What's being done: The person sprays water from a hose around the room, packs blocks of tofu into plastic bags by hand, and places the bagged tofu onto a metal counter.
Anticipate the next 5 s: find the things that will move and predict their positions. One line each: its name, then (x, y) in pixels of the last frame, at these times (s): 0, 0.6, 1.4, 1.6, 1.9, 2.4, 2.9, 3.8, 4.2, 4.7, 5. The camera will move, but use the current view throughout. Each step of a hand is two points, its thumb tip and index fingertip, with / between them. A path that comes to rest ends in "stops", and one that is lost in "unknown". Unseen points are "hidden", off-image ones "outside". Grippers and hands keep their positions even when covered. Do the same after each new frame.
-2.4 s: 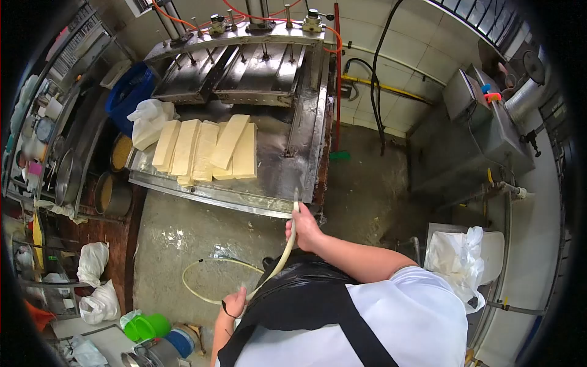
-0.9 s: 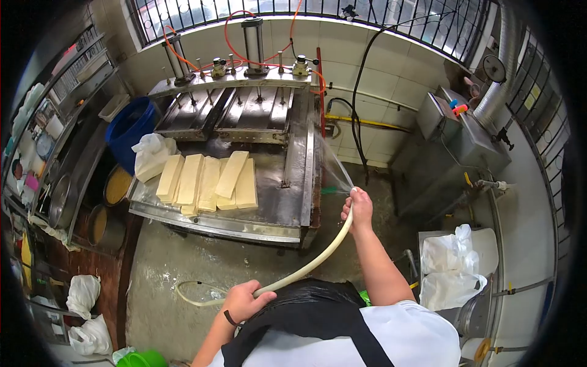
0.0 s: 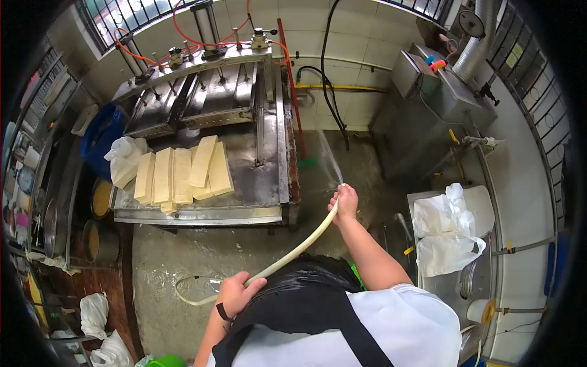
pale yellow water hose: (299, 250) (308, 255) (310, 252) (318, 245) (330, 243) (340, 239) (360, 231) (304, 266) (308, 260) (278, 285) (246, 316)
left hand: (265, 280)/(249, 285) (270, 276)/(256, 284) (271, 272)/(255, 280) (275, 263)/(259, 271) (291, 262)/(273, 267) (302, 252)/(283, 258) (313, 249)/(296, 254) (259, 204)/(261, 203) (244, 227)/(245, 224) (224, 266)/(226, 268) (205, 295)/(210, 293)
right hand: (340, 185)/(341, 185) (347, 209)/(348, 212) (346, 209)/(345, 210) (364, 199)/(364, 203) (377, 197)/(377, 199) (394, 205)/(393, 209) (415, 193)/(413, 198) (281, 215)/(271, 211) (260, 241)/(245, 240) (230, 280)/(223, 280) (207, 318)/(205, 317)

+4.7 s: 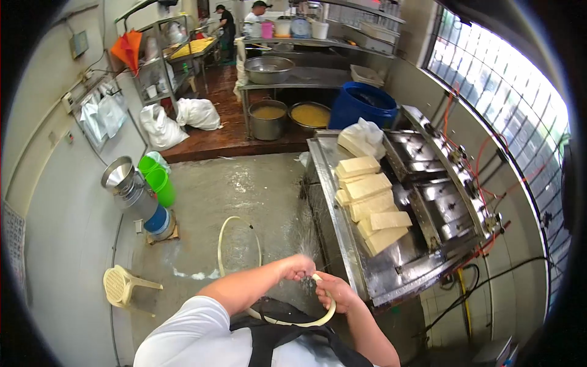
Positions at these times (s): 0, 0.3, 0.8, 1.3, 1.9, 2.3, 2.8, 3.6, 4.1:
pale yellow water hose: (321, 321) (284, 298) (229, 266) (214, 246) (182, 219) (196, 201) (182, 181) (164, 169) (163, 163)
left hand: (314, 267)/(313, 268) (280, 251)/(282, 255) (195, 248)/(192, 258) (172, 254)/(174, 275) (126, 231)/(127, 263) (146, 222)/(156, 247) (145, 200)/(151, 218) (139, 187)/(141, 202) (142, 183)/(144, 197)
right hand: (318, 280)/(312, 272) (273, 261)/(268, 257) (237, 219)/(237, 221) (218, 194)/(218, 194) (190, 170)/(190, 172) (201, 155)/(202, 156) (189, 141)/(190, 143) (169, 135)/(170, 136) (156, 127)/(157, 129)

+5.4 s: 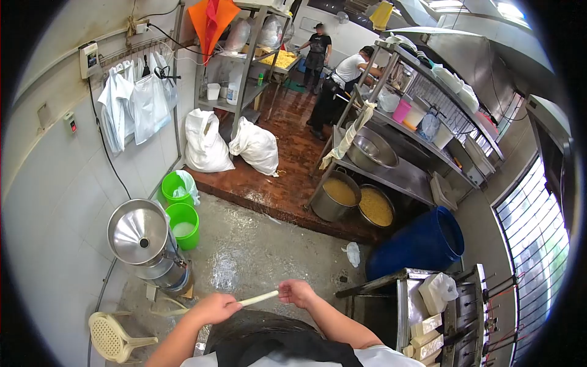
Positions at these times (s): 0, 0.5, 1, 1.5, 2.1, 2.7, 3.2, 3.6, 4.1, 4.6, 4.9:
pale yellow water hose: (257, 299) (268, 320) (249, 301) (250, 301) (252, 303) (251, 301) (244, 312) (272, 313) (291, 312) (272, 314) (230, 313)
left hand: (241, 306)/(234, 306) (241, 323)/(240, 321) (229, 309)/(226, 310) (231, 308)/(224, 312) (233, 309)/(225, 312) (233, 307)/(226, 310) (253, 296)/(256, 300) (241, 296)/(240, 299) (209, 313)/(203, 315) (205, 317)/(199, 319) (206, 315)/(205, 318)
right hand: (284, 280)/(280, 284) (275, 284)/(276, 290) (271, 281)/(271, 285) (274, 280)/(273, 280) (277, 290)/(274, 288) (277, 286)/(276, 284) (258, 288)/(262, 276) (260, 273)/(260, 269) (262, 276)/(253, 289) (246, 275)/(236, 285) (256, 297)/(256, 294)

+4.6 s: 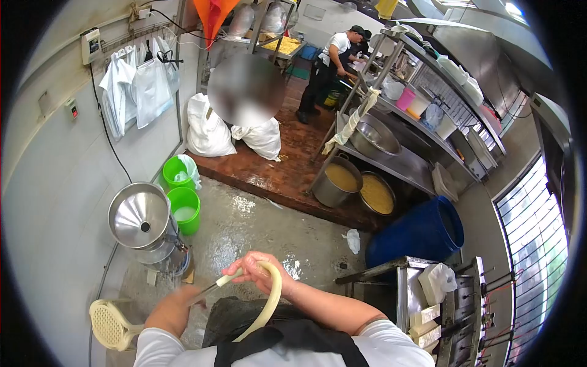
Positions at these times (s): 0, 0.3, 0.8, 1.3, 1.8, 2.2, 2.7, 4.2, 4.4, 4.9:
pale yellow water hose: (274, 295) (231, 297) (222, 285) (238, 283) (257, 295) (273, 285) (284, 300) (326, 243) (327, 233) (328, 231)
left hand: (205, 301)/(199, 303) (206, 299)/(206, 303) (189, 273)/(185, 280) (211, 331)/(210, 340) (214, 309)/(208, 295) (217, 299)/(215, 300) (232, 299)/(221, 302) (292, 221)/(287, 219) (290, 212)/(285, 210) (289, 214)/(282, 212)
right hand: (248, 255)/(238, 266) (258, 279)/(258, 276) (258, 283)/(264, 280) (276, 263)/(276, 259) (276, 263)/(282, 252) (322, 271)/(320, 269) (332, 272)/(331, 272) (369, 257)/(368, 257) (372, 245)/(372, 244) (378, 239)/(377, 239)

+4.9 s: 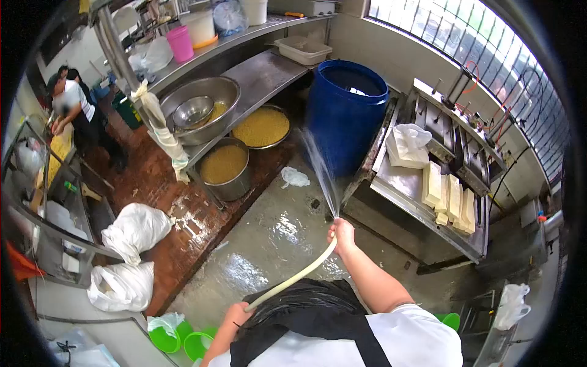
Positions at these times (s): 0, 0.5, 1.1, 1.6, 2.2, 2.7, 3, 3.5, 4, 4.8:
pale yellow water hose: (296, 277) (301, 271) (299, 255) (302, 253) (308, 258) (304, 259) (301, 257) (290, 270) (321, 269) (381, 220)
left hand: (255, 306)/(250, 309) (262, 308)/(259, 307) (266, 303)/(260, 305) (262, 307)/(258, 304) (267, 307)/(264, 305) (268, 308)/(263, 306) (266, 307)/(263, 304) (266, 298)/(256, 299) (294, 289)/(283, 295) (356, 241)/(343, 250)
right hand: (336, 218)/(336, 219) (342, 219)/(341, 221) (328, 180)/(327, 181) (317, 188)/(320, 195) (321, 179)/(319, 181) (317, 179)/(315, 181) (334, 185)/(333, 189) (326, 241)/(325, 250) (361, 242)/(359, 243) (398, 241)/(395, 242)

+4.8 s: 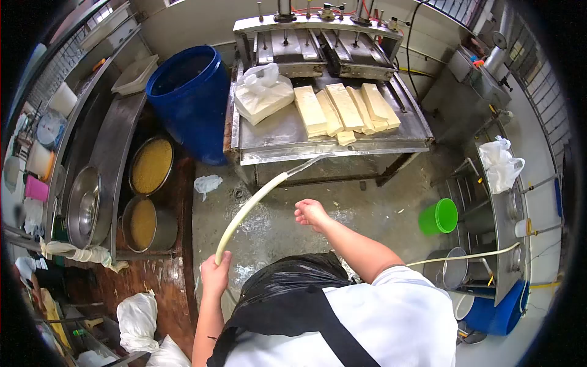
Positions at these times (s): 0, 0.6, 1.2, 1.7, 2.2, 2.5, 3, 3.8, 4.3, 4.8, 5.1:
pale yellow water hose: (245, 209) (244, 193) (283, 298) (256, 269) (328, 240) (314, 208) (302, 197) (288, 204) (254, 169) (165, 154) (155, 114)
left hand: (228, 250)/(224, 265) (227, 240)/(225, 254) (254, 325)/(255, 323) (215, 308)/(210, 307) (298, 251)/(282, 249) (287, 227)/(276, 234) (270, 217)/(263, 226) (260, 220)/(254, 228) (233, 200)/(232, 213) (175, 184)/(189, 194) (164, 126)/(172, 128)
right hand: (297, 203)/(296, 205) (296, 222)/(296, 224) (318, 273)/(319, 262) (348, 259)/(347, 256) (361, 203)/(359, 203) (344, 156)/(345, 159) (338, 141)/(344, 141) (321, 171)/(320, 174) (316, 157)/(314, 161) (274, 177)/(275, 172) (226, 193)/(225, 179)

